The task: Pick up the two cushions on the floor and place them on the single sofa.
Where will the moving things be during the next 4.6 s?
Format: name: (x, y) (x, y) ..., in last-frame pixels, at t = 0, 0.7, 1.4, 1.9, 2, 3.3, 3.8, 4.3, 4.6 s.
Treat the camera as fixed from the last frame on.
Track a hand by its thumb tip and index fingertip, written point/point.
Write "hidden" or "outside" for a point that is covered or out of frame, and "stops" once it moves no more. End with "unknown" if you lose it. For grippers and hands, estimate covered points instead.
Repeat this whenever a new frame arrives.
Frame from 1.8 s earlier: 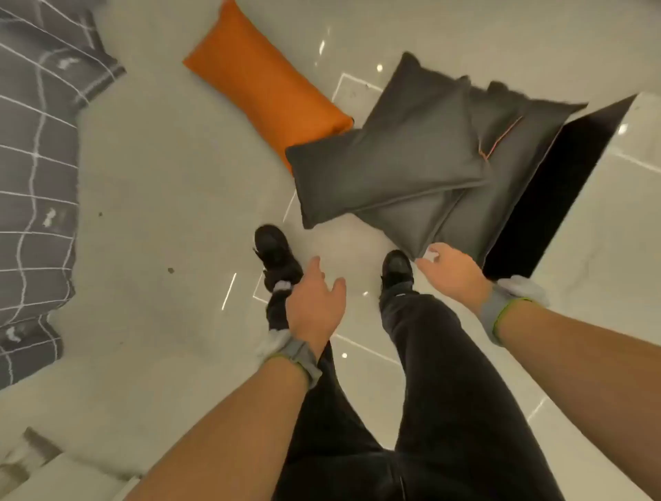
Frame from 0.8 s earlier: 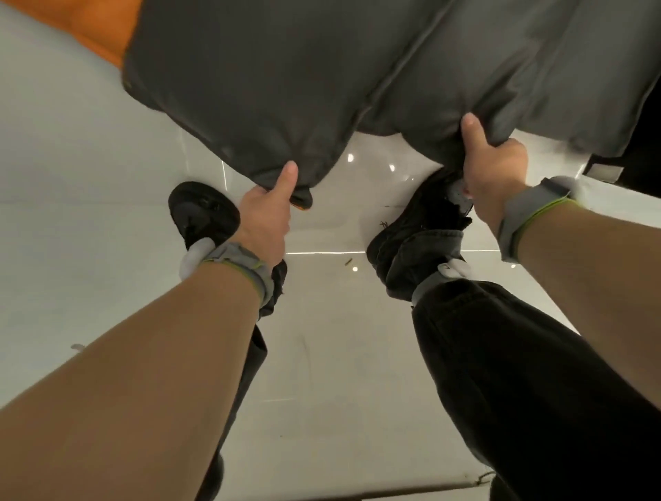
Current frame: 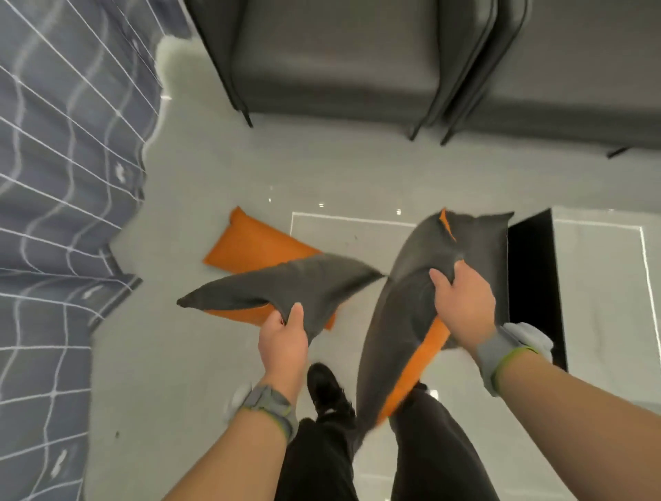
gray and orange rectangular cushion: (289, 287) outside outside outside outside outside outside outside (284, 26)
gray and orange square cushion: (408, 315) (384, 75) outside outside (383, 2) (373, 21) outside outside outside
left hand: (297, 305)/(306, 313) outside outside outside outside outside outside outside outside
right hand: (434, 271)/(448, 287) outside outside outside outside outside outside outside outside

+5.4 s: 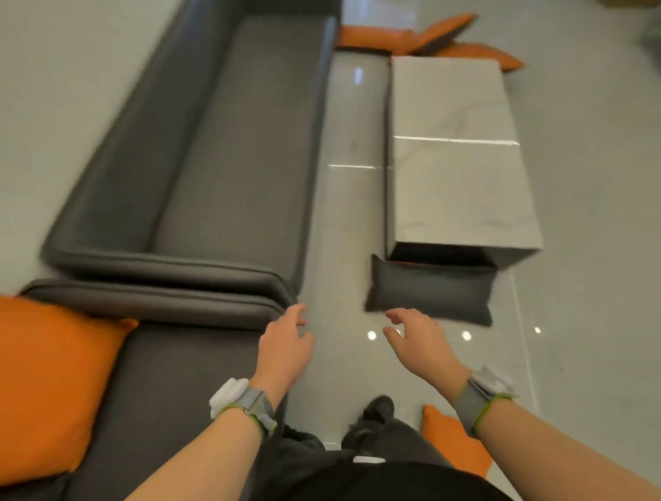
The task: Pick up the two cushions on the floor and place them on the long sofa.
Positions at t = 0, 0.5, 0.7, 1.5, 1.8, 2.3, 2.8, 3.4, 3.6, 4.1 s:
gray and orange rectangular cushion: (432, 290) (432, 290) (432, 290) (399, 299) (416, 319) (439, 349) (476, 329) (433, 283) (385, 212) outside
orange and gray rectangular cushion: (452, 442) (452, 442) (452, 442) (452, 442) (452, 442) (461, 416) (529, 386) (550, 307) (460, 248) (248, 41)
left hand: (305, 335)/(306, 306) (407, 325)/(405, 313) (388, 320)/(387, 313) (385, 309)/(378, 310) (402, 343)/(391, 346) (416, 382)/(404, 383) (449, 358)/(440, 356) (393, 292)/(380, 299) (349, 229)/(330, 236) (115, 30)/(96, 54)
right hand: (385, 327)/(386, 313) (460, 372)/(463, 365) (428, 365)/(431, 361) (415, 387)/(421, 384) (427, 412)/(440, 405) (442, 429)/(443, 429) (486, 406)/(489, 409) (464, 315)/(468, 320) (421, 236)/(427, 242) (257, 29)/(271, 33)

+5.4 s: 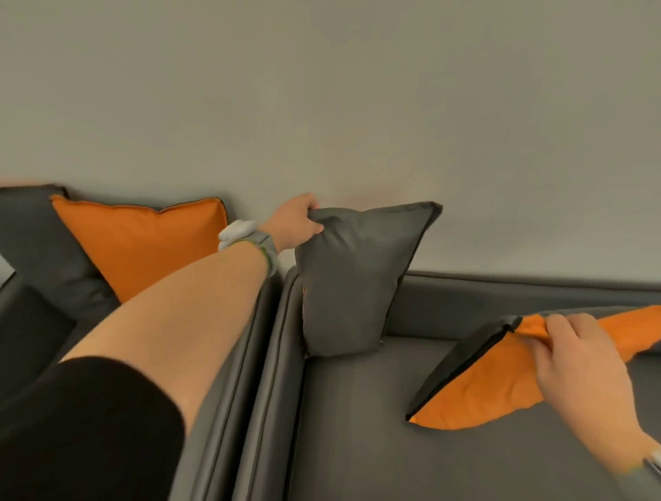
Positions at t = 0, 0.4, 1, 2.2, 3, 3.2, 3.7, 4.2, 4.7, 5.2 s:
gray and orange rectangular cushion: (356, 279) (336, 256) (329, 245) outside stops
orange and gray rectangular cushion: (516, 367) (476, 309) (423, 282) (463, 297) stops
left hand: (320, 225)/(316, 216) (297, 228)/(303, 218) (314, 254)/(313, 220) outside outside outside outside outside outside outside
right hand: (545, 348)/(556, 346) (489, 260)/(486, 256) (401, 241)/(408, 211) outside outside outside outside outside outside outside

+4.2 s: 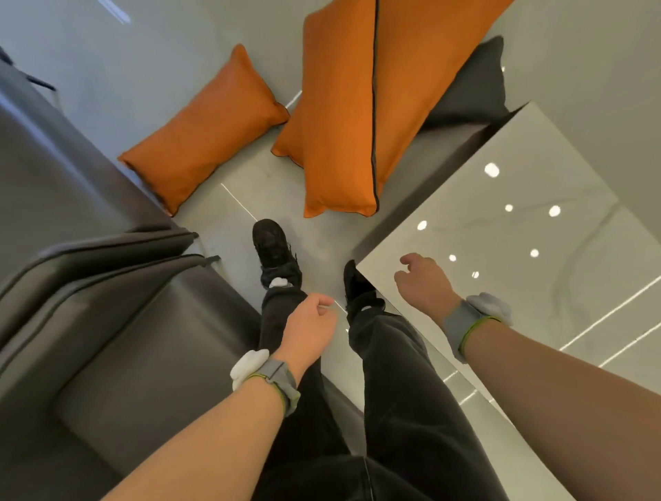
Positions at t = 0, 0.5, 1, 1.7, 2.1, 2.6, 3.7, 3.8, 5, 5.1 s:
orange and gray rectangular cushion: (341, 108) (341, 108) (307, 167) (240, 169) (193, 282) (94, 466) outside outside outside outside
large orange and gray cushion: (423, 62) (423, 62) (382, 165) (369, 101) (337, 108) (236, 336) hidden hidden outside outside
left hand: (327, 310)/(333, 300) (343, 186)/(350, 215) (297, 185)/(308, 192) (230, 221)/(233, 223) (177, 314)/(193, 328) outside unknown
right hand: (401, 274)/(403, 261) (385, 197)/(392, 192) (353, 181)/(376, 199) (346, 165)/(353, 177) (309, 173)/(321, 197) (60, 395)/(122, 374) unknown

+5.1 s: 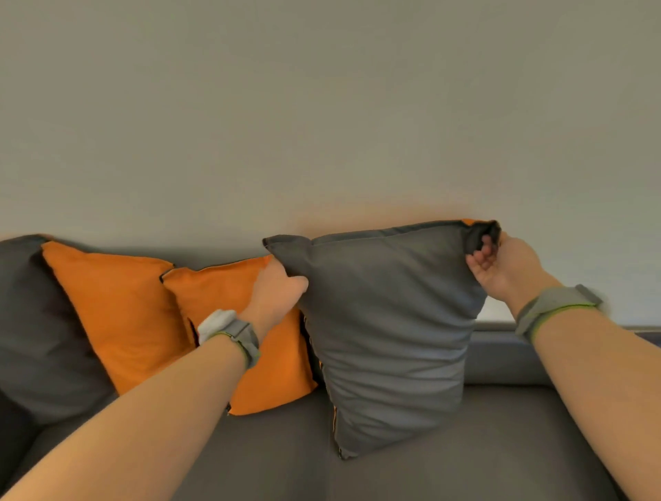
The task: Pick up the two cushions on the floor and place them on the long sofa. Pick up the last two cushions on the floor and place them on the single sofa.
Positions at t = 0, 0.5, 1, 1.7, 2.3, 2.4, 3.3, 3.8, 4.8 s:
large orange and gray cushion: (387, 331) (417, 316) (391, 320) (410, 305) stops
left hand: (302, 285)/(301, 264) (330, 222)/(323, 215) (337, 232)/(324, 231) outside outside outside outside outside outside
right hand: (496, 232)/(483, 237) (575, 208)/(549, 222) (469, 268)/(502, 245) outside unknown

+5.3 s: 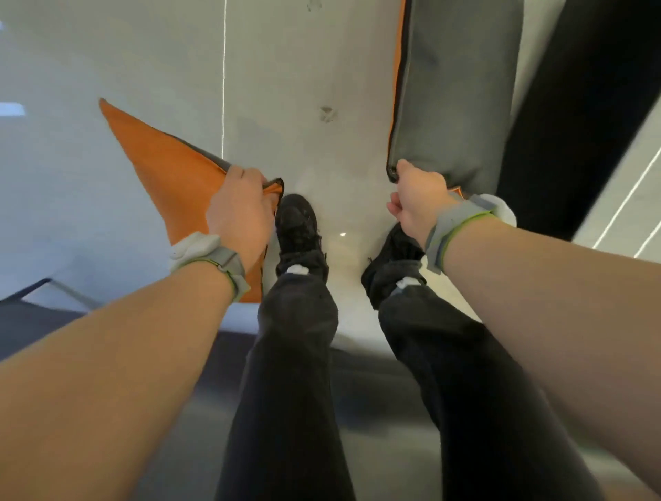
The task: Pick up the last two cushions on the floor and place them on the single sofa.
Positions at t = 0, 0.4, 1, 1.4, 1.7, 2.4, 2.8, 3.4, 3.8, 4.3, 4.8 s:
orange and gray rectangular cushion: (191, 191) (139, 225) outside outside outside outside outside outside outside outside outside
gray and orange rectangular cushion: (454, 93) (547, 65) outside hidden hidden outside outside outside outside outside outside
left hand: (268, 190)/(260, 186) (227, 298)/(219, 291) outside unknown
right hand: (403, 165)/(404, 177) (467, 158)/(463, 175) outside unknown

